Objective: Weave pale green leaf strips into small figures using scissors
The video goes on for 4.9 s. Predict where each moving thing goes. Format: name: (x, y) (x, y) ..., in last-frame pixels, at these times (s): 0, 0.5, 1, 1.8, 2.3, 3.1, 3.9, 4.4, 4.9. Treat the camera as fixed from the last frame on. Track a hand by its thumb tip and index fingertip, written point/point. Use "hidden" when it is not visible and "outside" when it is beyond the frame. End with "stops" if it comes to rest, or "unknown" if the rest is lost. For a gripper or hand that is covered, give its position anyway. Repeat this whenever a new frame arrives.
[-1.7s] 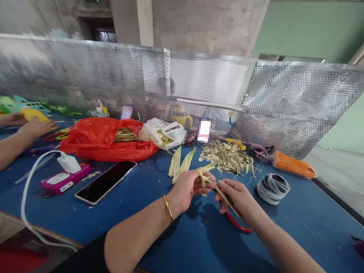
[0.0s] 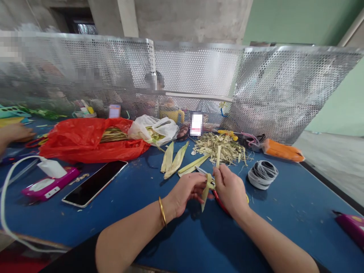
pale green woven leaf strip figure: (209, 182) (206, 177) (201, 174) (203, 175) (206, 182) (214, 197) (205, 179) (201, 175) (200, 174)
left hand: (213, 179)/(212, 184) (215, 180)/(213, 180) (202, 173)/(197, 169) (204, 180)/(201, 175) (209, 185)/(209, 185) (218, 204)/(220, 206) (210, 181)/(211, 187) (207, 176)/(206, 180) (208, 176)/(204, 178)
right hand: (215, 170)/(218, 180) (211, 170)/(217, 177) (209, 179)/(206, 180) (212, 176)/(218, 186) (208, 177)/(208, 177) (226, 157)/(228, 164) (208, 168)/(211, 179) (223, 161)/(224, 162) (198, 191)/(199, 196)

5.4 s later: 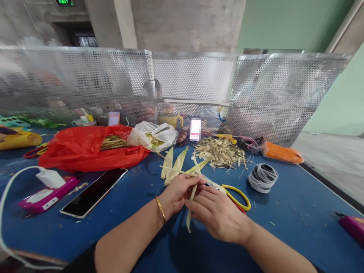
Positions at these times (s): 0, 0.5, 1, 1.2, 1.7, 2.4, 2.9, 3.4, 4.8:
pale green woven leaf strip figure: (197, 176) (200, 179) (198, 177) (203, 184) (208, 192) (213, 201) (201, 181) (209, 188) (199, 180)
left hand: (205, 178)/(203, 179) (209, 179)/(203, 183) (199, 169)/(202, 178) (203, 171)/(208, 184) (212, 190)/(212, 198) (220, 203)/(209, 216) (204, 173)/(211, 185) (213, 186)/(210, 197) (206, 176)/(203, 183)
right hand: (195, 212)/(189, 207) (204, 183)/(214, 195) (206, 180)/(214, 191) (209, 173)/(210, 182) (214, 170)/(222, 184) (209, 178)/(214, 185) (222, 162)/(221, 174) (211, 172)/(217, 183) (208, 180)/(216, 192)

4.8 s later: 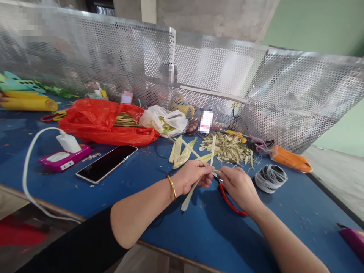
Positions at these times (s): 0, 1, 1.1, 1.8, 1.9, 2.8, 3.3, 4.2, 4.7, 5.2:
pale green woven leaf strip figure: (209, 170) (209, 160) (208, 163) (214, 165) (217, 163) (212, 174) (217, 185) (211, 170) stops
left hand: (217, 167)/(213, 172) (212, 162)/(214, 164) (214, 165)/(215, 166) (217, 174)/(222, 166) (216, 179)/(226, 164) (219, 170)/(215, 176) (224, 183)/(219, 191) (213, 167)/(217, 167) (214, 171)/(216, 170) (214, 169)/(210, 167)
right hand: (218, 171)/(224, 183) (221, 173)/(214, 163) (212, 182)/(204, 179) (221, 168)/(217, 169) (225, 166)/(220, 169) (220, 169)/(219, 175) (216, 172)/(216, 180) (216, 178)/(215, 182) (209, 183)/(204, 185) (216, 169)/(215, 176)

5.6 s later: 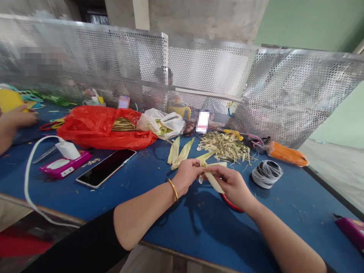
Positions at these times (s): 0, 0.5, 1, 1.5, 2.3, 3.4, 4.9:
pale green woven leaf strip figure: (204, 166) (213, 170) (206, 165) (208, 169) (210, 170) (218, 191) (209, 169)
left hand: (212, 170)/(206, 169) (218, 176)/(217, 176) (208, 169)/(203, 164) (212, 175)/(206, 172) (212, 177)/(210, 173) (217, 201)/(215, 202) (214, 174)/(209, 178)
right hand: (211, 175)/(203, 173) (218, 168)/(222, 178) (218, 170)/(212, 169) (222, 161)/(223, 174) (212, 174)/(223, 185) (224, 159)/(226, 168) (221, 166)/(217, 165)

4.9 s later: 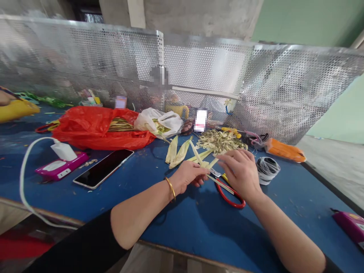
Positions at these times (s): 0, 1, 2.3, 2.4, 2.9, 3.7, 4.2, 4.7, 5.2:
pale green woven leaf strip figure: (206, 167) (204, 166) (210, 173) (210, 173) (214, 188) (205, 166) (213, 173) (204, 163) (203, 164)
left hand: (211, 171)/(206, 176) (210, 163)/(209, 169) (215, 173)/(208, 179) (215, 175)/(209, 180) (222, 185)/(210, 195) (208, 159)/(211, 169) (218, 174)/(211, 183) (210, 165)/(210, 165) (210, 166)/(208, 164)
right hand: (218, 163)/(214, 163) (201, 192)/(198, 197) (213, 162)/(218, 173) (213, 162)/(219, 174) (210, 169)/(215, 179) (228, 153)/(229, 156) (213, 162)/(213, 170) (208, 178)/(201, 176) (208, 178)/(205, 187)

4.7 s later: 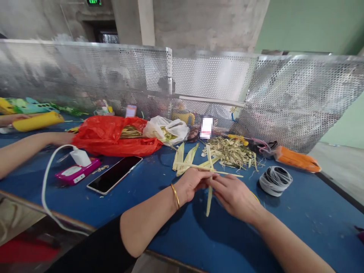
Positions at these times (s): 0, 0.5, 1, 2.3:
pale green woven leaf strip figure: (212, 172) (211, 173) (218, 169) (217, 192)
left hand: (218, 174)/(217, 174) (217, 175)/(215, 173) (216, 169)/(223, 167) (226, 180)/(223, 196)
right hand: (216, 187)/(209, 185) (216, 188)/(213, 197) (238, 170)/(237, 185) (223, 174)/(224, 179)

